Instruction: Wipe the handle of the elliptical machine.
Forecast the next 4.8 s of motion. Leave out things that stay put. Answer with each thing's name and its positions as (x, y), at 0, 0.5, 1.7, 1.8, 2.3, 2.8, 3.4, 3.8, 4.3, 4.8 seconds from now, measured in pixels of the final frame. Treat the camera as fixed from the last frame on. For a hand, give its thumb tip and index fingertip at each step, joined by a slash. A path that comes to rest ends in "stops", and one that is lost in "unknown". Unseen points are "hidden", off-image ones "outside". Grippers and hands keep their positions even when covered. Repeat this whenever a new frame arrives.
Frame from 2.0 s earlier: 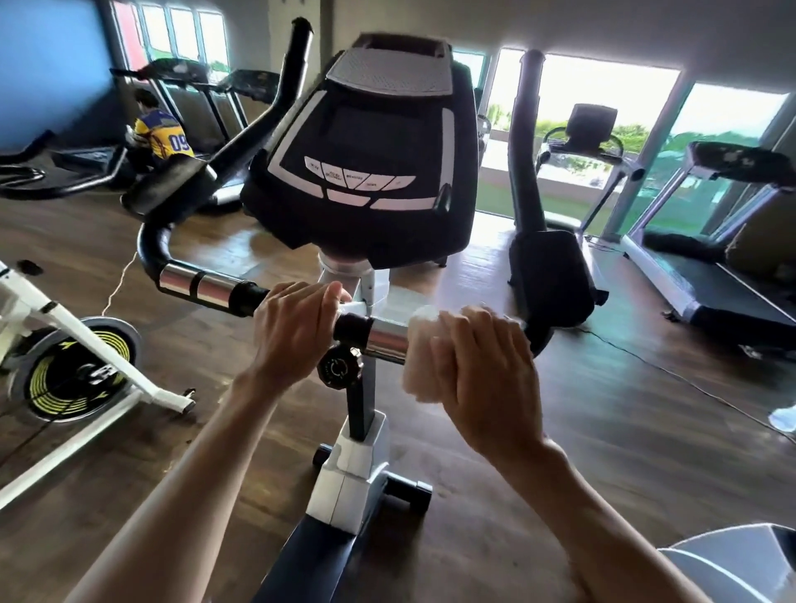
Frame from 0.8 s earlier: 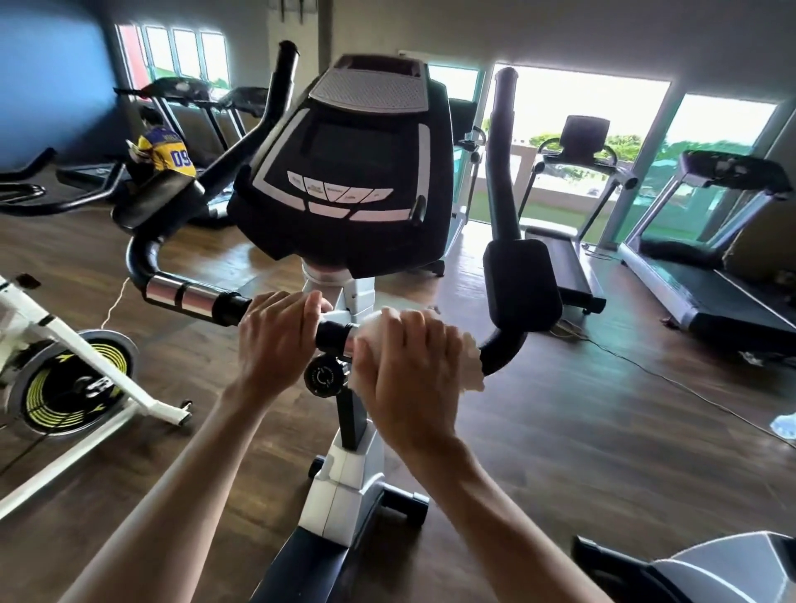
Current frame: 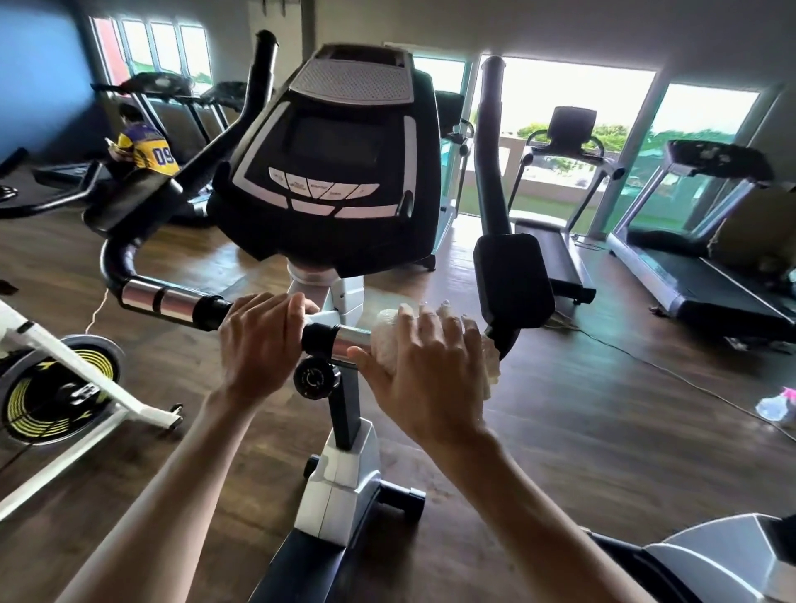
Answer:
white cleaning cloth: (404, 338) (547, 299) outside outside outside outside outside outside outside outside
left hand: (292, 291)/(309, 308) (471, 258)/(474, 265) outside outside outside outside outside outside outside outside
right hand: (354, 345)/(409, 325) (549, 303)/(562, 305) outside outside outside outside outside outside outside outside

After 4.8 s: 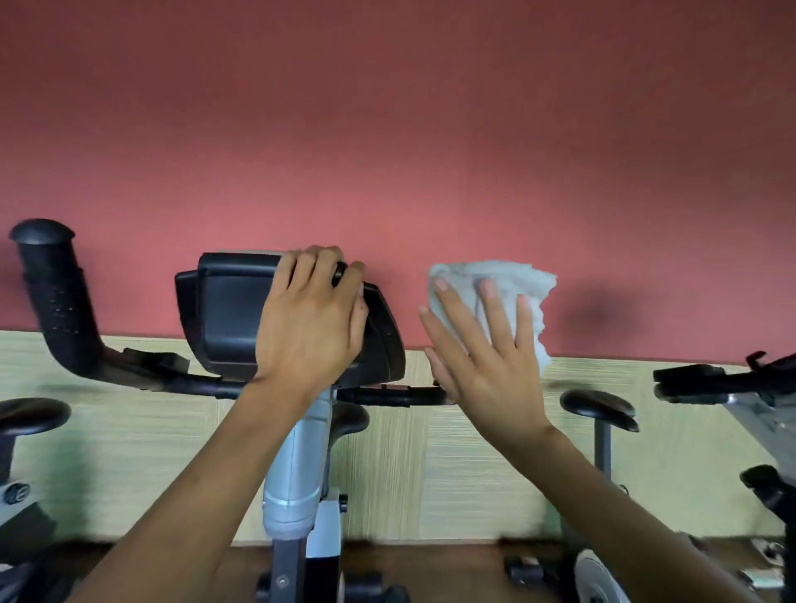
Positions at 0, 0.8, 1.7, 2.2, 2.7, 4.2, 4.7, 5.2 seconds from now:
white cleaning cloth: (495, 296) (483, 337) (488, 393) (487, 380) (477, 390) (470, 352) (462, 357) (454, 362)
left hand: (349, 285)/(345, 270) (460, 271)/(448, 247) (490, 284)/(482, 263) (488, 290)/(470, 253) (476, 292)/(464, 258) (442, 360)/(430, 357) (437, 377)/(428, 380) (441, 371)/(425, 385)
right hand: (435, 332)/(433, 298) (470, 342)/(515, 289) (492, 358)/(451, 339) (506, 362)/(448, 354) (501, 385)/(456, 358) (495, 362)/(491, 362) unknown

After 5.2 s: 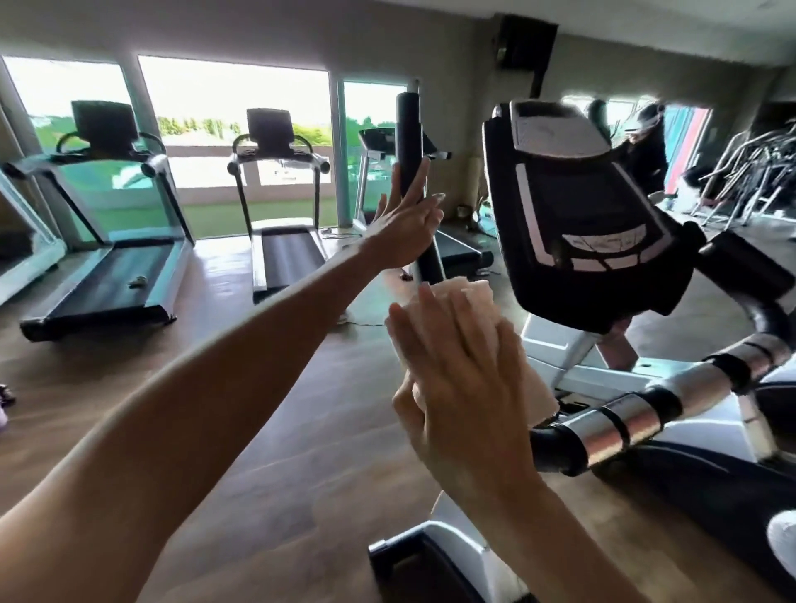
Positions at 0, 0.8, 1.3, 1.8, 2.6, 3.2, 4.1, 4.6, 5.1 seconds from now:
white cleaning cloth: (470, 329) (496, 394) (492, 401) (506, 420) (586, 386) (607, 387) (511, 458) (378, 295) (471, 201)
left hand: (438, 212)/(439, 206) (460, 274)/(458, 281) (460, 274)/(449, 274) (463, 278)/(454, 274) (469, 280)/(456, 277) (471, 281)/(455, 272) (436, 276)/(446, 263) (332, 269)/(343, 266) (448, 162)/(464, 165)
right hand: (407, 379)/(399, 303) (491, 402)/(512, 331) (474, 402)/(525, 338) (499, 451)/(530, 382) (589, 431)/(591, 360) (623, 379)/(601, 370) (530, 490)/(517, 431) (376, 290)/(393, 272) (465, 203)/(475, 205)

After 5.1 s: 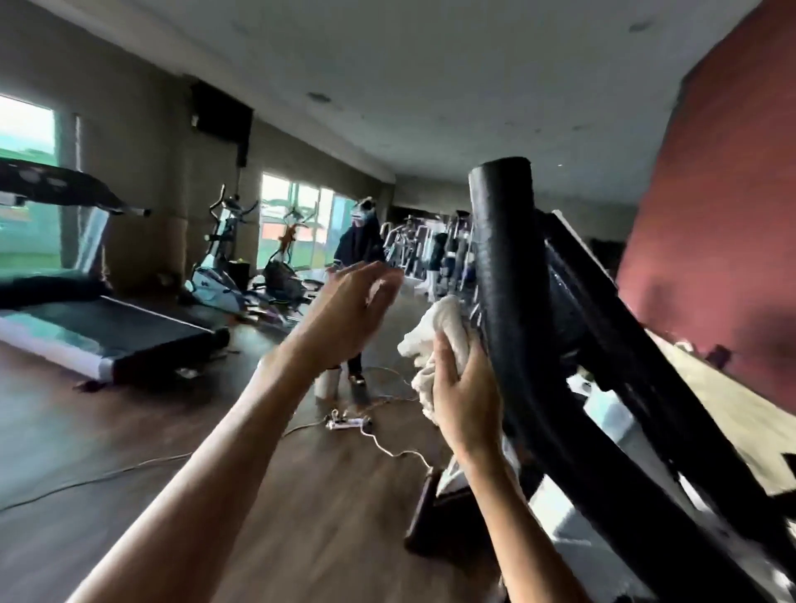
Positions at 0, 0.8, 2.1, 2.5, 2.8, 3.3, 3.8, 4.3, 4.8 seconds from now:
white cleaning cloth: (438, 342) (466, 245) (495, 247) (487, 247) (490, 245) (492, 251) (505, 251) (510, 255) (515, 255)
left hand: (397, 279)/(402, 280) (484, 214)/(511, 194) (490, 234)/(506, 208) (527, 289)/(551, 272) (531, 294)/(562, 289) (533, 298)/(552, 306) (538, 298)/(546, 321) (536, 305)/(542, 329) (535, 318)/(544, 334)
right hand: (438, 348)/(434, 345) (456, 241)/(492, 232) (502, 266)/(493, 231) (501, 267)/(488, 231) (504, 265)/(503, 233) (517, 275)/(527, 247) (523, 269)/(532, 243) (519, 277)/(531, 252) (521, 272)/(523, 242)

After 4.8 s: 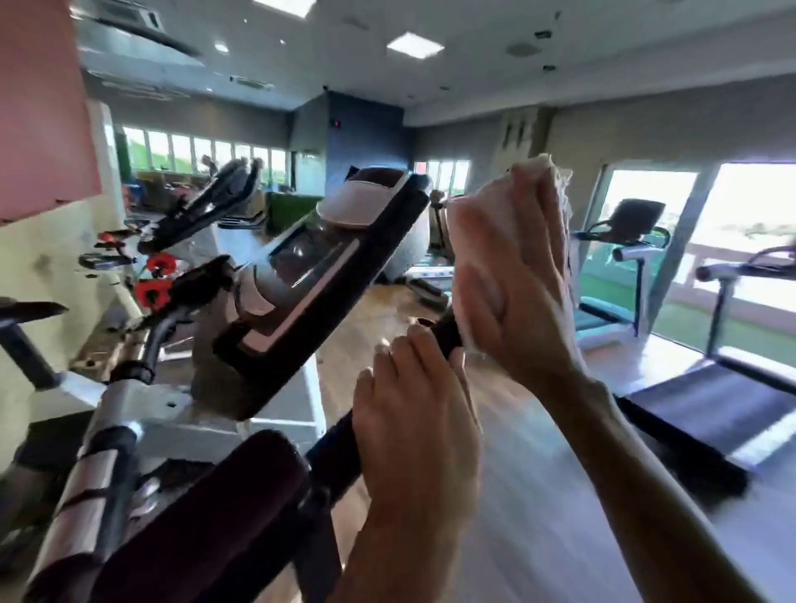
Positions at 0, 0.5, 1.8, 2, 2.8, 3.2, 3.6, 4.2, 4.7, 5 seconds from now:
white cleaning cloth: (498, 236) (488, 246) (436, 309) (425, 339) (362, 411) (309, 481) (307, 487) (197, 491) (256, 502) (232, 491)
left hand: (438, 355)/(401, 354) (438, 404)/(403, 364) (328, 536)/(326, 419) (305, 579)/(305, 470) outside/(215, 453) (52, 554)/(195, 515) (102, 543)/(135, 560) (121, 522)/(123, 561) (119, 515)/(131, 552) (106, 513)/(112, 556)
right hand: (474, 262)/(484, 206) (465, 281)/(451, 247) (408, 323)/(418, 327) (389, 369)/(395, 340) (346, 372)/(329, 366) (225, 442)/(269, 429) (238, 397)/(294, 412) (144, 487)/(219, 464) (221, 516)/(246, 440) (201, 487)/(252, 418)

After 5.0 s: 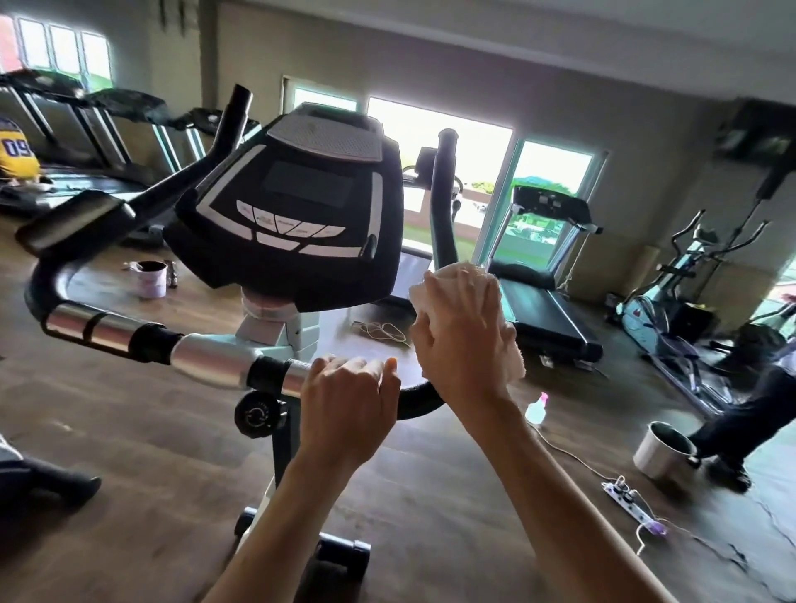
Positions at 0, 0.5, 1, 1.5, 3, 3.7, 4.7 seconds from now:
white cleaning cloth: (466, 298) (476, 290) (481, 313) (477, 335) (361, 387) (364, 381) (318, 383)
left hand: (387, 358)/(373, 392) (387, 358)/(373, 393) (386, 360)/(372, 383) (368, 351)/(368, 352) (262, 342)/(272, 354) (262, 347)/(273, 355) (288, 356)/(289, 350)
right hand: (430, 317)/(434, 278) (434, 296)/(450, 265) (471, 315)/(502, 280) (424, 374)/(426, 330) (349, 389)/(371, 367) (315, 377)/(338, 357) (375, 368)/(364, 356)

